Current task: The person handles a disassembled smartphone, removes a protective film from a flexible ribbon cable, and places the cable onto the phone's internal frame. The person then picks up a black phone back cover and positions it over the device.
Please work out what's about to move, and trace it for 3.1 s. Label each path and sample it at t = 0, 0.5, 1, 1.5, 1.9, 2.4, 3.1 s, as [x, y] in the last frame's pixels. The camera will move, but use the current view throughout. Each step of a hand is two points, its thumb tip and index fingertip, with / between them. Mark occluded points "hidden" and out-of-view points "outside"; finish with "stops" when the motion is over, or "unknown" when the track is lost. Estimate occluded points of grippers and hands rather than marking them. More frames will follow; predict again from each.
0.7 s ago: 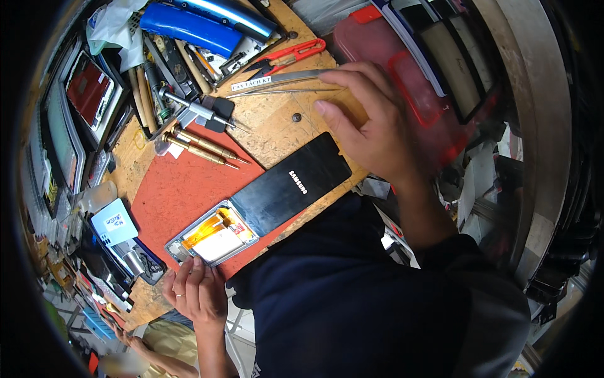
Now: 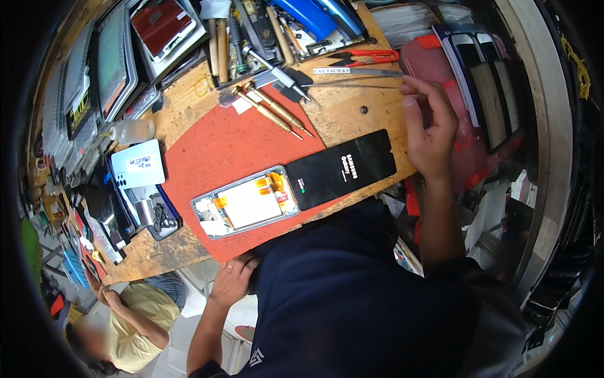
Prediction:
black Samsung display panel: [341, 170] [341, 168] [325, 186] [261, 192] stops
left hand: [253, 279]/[259, 261] [264, 276]/[262, 246] [270, 270]/[276, 240] [272, 265]/[282, 237] [270, 266]/[277, 238] [269, 270]/[279, 242] [273, 265]/[289, 234]
right hand: [409, 98]/[406, 79] [368, 189]/[342, 139] [353, 208]/[317, 163] [284, 213]/[230, 185] [302, 189]/[273, 133] [340, 140]/[334, 120] [303, 205]/[303, 128]

